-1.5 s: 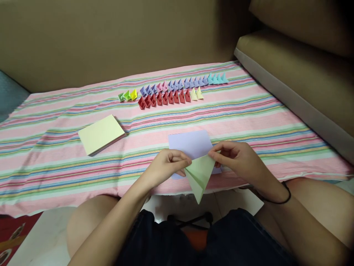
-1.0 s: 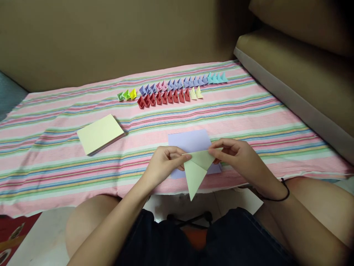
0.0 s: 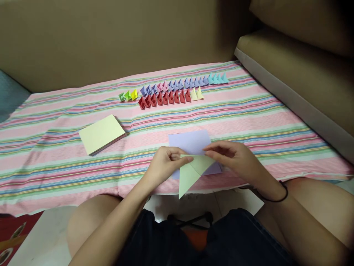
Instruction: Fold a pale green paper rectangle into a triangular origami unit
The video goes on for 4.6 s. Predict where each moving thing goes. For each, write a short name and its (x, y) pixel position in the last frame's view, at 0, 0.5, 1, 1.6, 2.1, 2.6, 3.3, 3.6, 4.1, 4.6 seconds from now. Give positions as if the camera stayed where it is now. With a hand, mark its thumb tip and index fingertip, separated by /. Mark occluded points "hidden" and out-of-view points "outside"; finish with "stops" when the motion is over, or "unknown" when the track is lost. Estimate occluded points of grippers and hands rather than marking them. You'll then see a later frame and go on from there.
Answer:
pale green folded origami paper: (192, 170) (195, 175) (194, 171) (200, 181) (214, 159) (211, 157) (201, 167) (194, 155) (195, 151) (196, 149)
left hand: (194, 158)/(190, 163) (200, 163)/(196, 168) (198, 161)/(193, 162) (205, 172)/(195, 162) (203, 171)/(198, 164) (193, 159)/(188, 170) (197, 160)/(194, 162) (191, 152)/(188, 152) (196, 161)/(193, 147) (196, 154)/(196, 148)
right hand: (207, 153)/(204, 152) (203, 160)/(201, 164) (204, 158)/(200, 157) (198, 162)/(198, 166) (217, 142)/(218, 144) (215, 142)/(215, 143) (200, 151)/(200, 150) (203, 155)/(202, 143) (203, 158)/(200, 144) (204, 151)/(204, 139)

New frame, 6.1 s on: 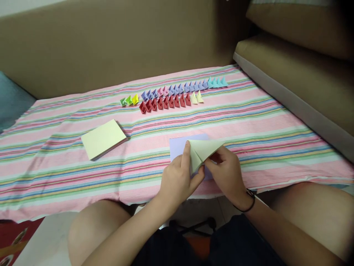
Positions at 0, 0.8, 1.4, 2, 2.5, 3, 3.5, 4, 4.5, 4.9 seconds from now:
pale green folded origami paper: (201, 153) (202, 155) (198, 158) (196, 164) stops
left hand: (200, 167)/(189, 141) (188, 162)/(197, 143) (182, 156)/(195, 149) (191, 163)/(194, 154) (184, 163)/(196, 153) (188, 153)/(197, 150) (189, 150)/(197, 149) (195, 175)/(198, 163) (194, 165)/(199, 165) (197, 175)/(198, 166)
right hand: (203, 155)/(203, 157) (212, 155)/(203, 142) (210, 159)/(199, 148) (207, 154)/(196, 153) (203, 158)/(192, 155) (211, 157)/(194, 155) (205, 152)/(197, 145) (210, 155)/(197, 144) (202, 169)/(197, 151) (204, 171)/(197, 155)

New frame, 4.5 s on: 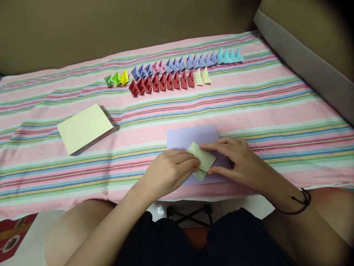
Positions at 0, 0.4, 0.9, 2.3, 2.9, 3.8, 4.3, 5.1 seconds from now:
left hand: (196, 168)/(202, 166) (199, 178)/(200, 166) (192, 157)/(191, 161) (193, 159)/(196, 149) (195, 159)/(197, 146) (195, 160)/(198, 146) (194, 152)/(198, 147) (197, 157)/(198, 147)
right hand: (206, 169)/(200, 147) (207, 172)/(200, 152) (207, 157)/(204, 159) (201, 146)/(205, 154) (201, 146)/(206, 153) (200, 147)/(206, 153) (201, 145)/(206, 152) (206, 165)/(202, 168)

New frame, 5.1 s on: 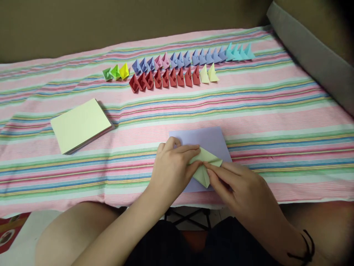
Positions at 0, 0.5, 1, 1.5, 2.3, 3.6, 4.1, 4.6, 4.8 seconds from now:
left hand: (201, 162)/(202, 151) (196, 158)/(202, 152) (196, 158)/(202, 152) (195, 158)/(202, 152) (196, 158)/(202, 151) (196, 158)/(202, 152) (196, 158)/(202, 151) (195, 158)/(203, 151) (191, 157)/(203, 151)
right hand: (212, 172)/(206, 174) (208, 175)/(201, 171) (210, 174)/(203, 175) (219, 171)/(217, 181) (232, 162)/(228, 158) (221, 160)/(225, 164) (224, 160)/(226, 155) (209, 159)/(201, 158) (204, 160)/(199, 158)

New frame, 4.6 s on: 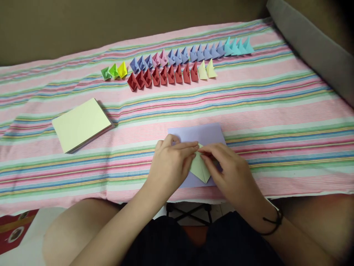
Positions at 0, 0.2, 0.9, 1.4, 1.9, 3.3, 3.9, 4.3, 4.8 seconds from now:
left hand: (194, 155)/(201, 148) (189, 153)/(201, 148) (178, 154)/(204, 146) (177, 153)/(204, 147) (180, 159)/(203, 148) (181, 161)/(190, 146) (182, 160)/(191, 145) (182, 160)/(190, 146) (203, 171)/(197, 139)
right hand: (207, 155)/(198, 154) (203, 156)/(197, 154) (187, 158)/(197, 154) (194, 156)/(198, 153) (206, 157)/(200, 152) (212, 154)/(212, 140) (215, 154)/(211, 145) (211, 159)/(212, 147) (213, 159)/(214, 156)

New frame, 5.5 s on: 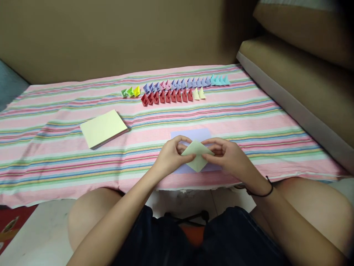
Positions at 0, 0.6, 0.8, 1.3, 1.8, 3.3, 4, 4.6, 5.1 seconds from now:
left hand: (197, 156)/(193, 144) (199, 159)/(194, 146) (197, 159)/(192, 145) (184, 151)/(182, 139) (181, 149)/(178, 138) (193, 151)/(192, 144) (193, 159)/(191, 164) (199, 168)/(202, 156) (200, 171)/(201, 156)
right hand: (202, 155)/(201, 145) (199, 157)/(197, 159) (202, 156)/(200, 157) (209, 150)/(207, 148) (214, 148)/(207, 139) (205, 163)/(200, 166) (202, 162)/(202, 158) (201, 150)/(198, 150) (201, 151)/(200, 151)

